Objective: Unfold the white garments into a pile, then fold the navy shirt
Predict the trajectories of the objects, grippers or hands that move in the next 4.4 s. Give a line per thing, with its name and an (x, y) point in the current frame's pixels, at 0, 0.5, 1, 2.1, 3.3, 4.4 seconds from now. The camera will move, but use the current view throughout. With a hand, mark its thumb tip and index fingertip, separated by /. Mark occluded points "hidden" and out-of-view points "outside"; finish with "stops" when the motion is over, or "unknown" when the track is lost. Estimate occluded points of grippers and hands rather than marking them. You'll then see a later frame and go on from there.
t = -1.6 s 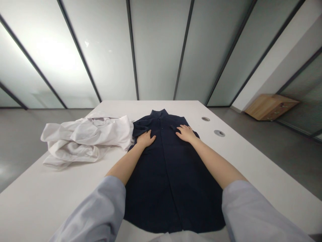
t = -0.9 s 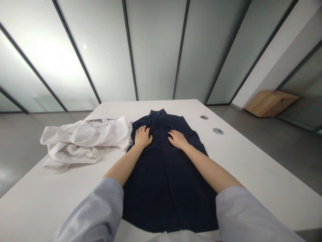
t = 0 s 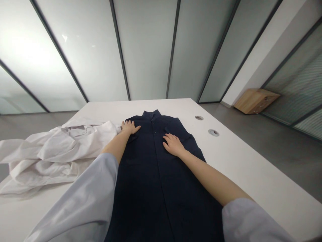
navy button-up shirt: (158, 169) (159, 171) (160, 172) (160, 171) (160, 177) (159, 178)
left hand: (140, 125)/(133, 122) (134, 139)/(132, 132) (122, 116)/(120, 117) (145, 140)/(144, 133) (144, 138)/(143, 131) (143, 131)/(143, 128)
right hand: (163, 143)/(163, 137) (163, 142)/(162, 137) (164, 142)/(163, 137) (164, 141)/(163, 134) (171, 134)/(170, 129) (167, 130)/(165, 128)

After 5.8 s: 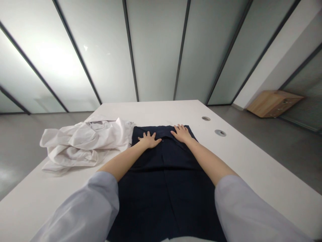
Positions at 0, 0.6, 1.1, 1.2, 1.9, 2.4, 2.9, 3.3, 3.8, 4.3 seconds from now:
navy button-up shirt: (165, 176) (165, 172) (165, 163) (165, 160) (166, 156) (166, 155) (165, 155) (165, 155) (165, 155) (165, 148)
left hand: (161, 138)/(155, 133) (159, 134)/(154, 126) unknown
right hand: (171, 131)/(174, 126) (162, 134)/(166, 128) (165, 132)/(168, 126) (165, 135)/(169, 129) (169, 141)/(172, 135) (174, 145)/(175, 139) (175, 146)/(175, 139) (179, 147)/(177, 147) (173, 155)/(175, 149) (173, 150)/(173, 141)

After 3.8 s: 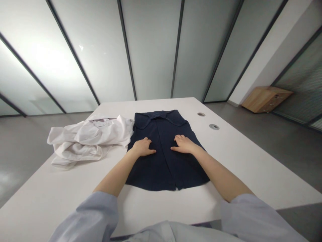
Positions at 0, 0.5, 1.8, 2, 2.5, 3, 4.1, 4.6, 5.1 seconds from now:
navy button-up shirt: (164, 149) (163, 143) (164, 136) (164, 136) (162, 134) (161, 127) (163, 130) (162, 130) (163, 127)
left hand: (156, 150)/(151, 143) (158, 149)/(153, 139) (157, 148)/(156, 143) (154, 144)/(155, 143) (159, 147)/(156, 141) (146, 139)/(146, 140) (141, 138)/(145, 137) (144, 141)/(147, 138) (134, 121)/(139, 127)
right hand: (170, 148)/(173, 142) (170, 143)/(171, 136) (169, 142)/(169, 138) (167, 145)/(166, 144) (169, 146)/(165, 141) (189, 134)/(185, 130) (192, 131)/(190, 128) (185, 134)/(183, 132) (198, 120)/(193, 120)

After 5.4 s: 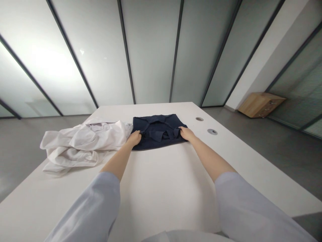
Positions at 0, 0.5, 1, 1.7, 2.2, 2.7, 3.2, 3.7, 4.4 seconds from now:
navy button-up shirt: (159, 132) (164, 144) (163, 132) (163, 137) stops
left hand: (140, 133)/(142, 133) (141, 138)/(140, 142) (133, 116)/(130, 113) (147, 140)/(143, 135) (147, 140)/(144, 135) (147, 140)/(143, 135) (147, 140)/(144, 135) (146, 139)/(144, 139) (151, 141)/(147, 136)
right hand: (180, 130)/(177, 129) (193, 143)/(188, 145) (187, 109)/(189, 107) (175, 138)/(176, 134) (175, 138)/(175, 134) (175, 138)/(176, 134) (175, 138)/(175, 134) (175, 138)/(176, 139) (175, 138)/(176, 137)

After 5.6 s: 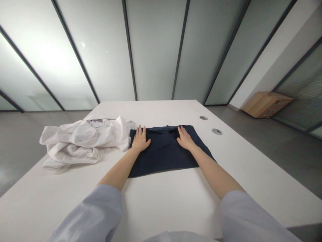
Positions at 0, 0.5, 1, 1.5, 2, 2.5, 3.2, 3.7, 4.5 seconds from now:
left hand: (149, 139)/(145, 127) (151, 138)/(152, 135) (152, 132)/(147, 124) (154, 138)/(151, 131) (153, 139)/(150, 132) stops
right hand: (178, 138)/(177, 128) (177, 137)/(175, 131) (175, 129)/(175, 124) (169, 139)/(170, 133) (170, 139)/(170, 133) (170, 140)/(171, 133) stops

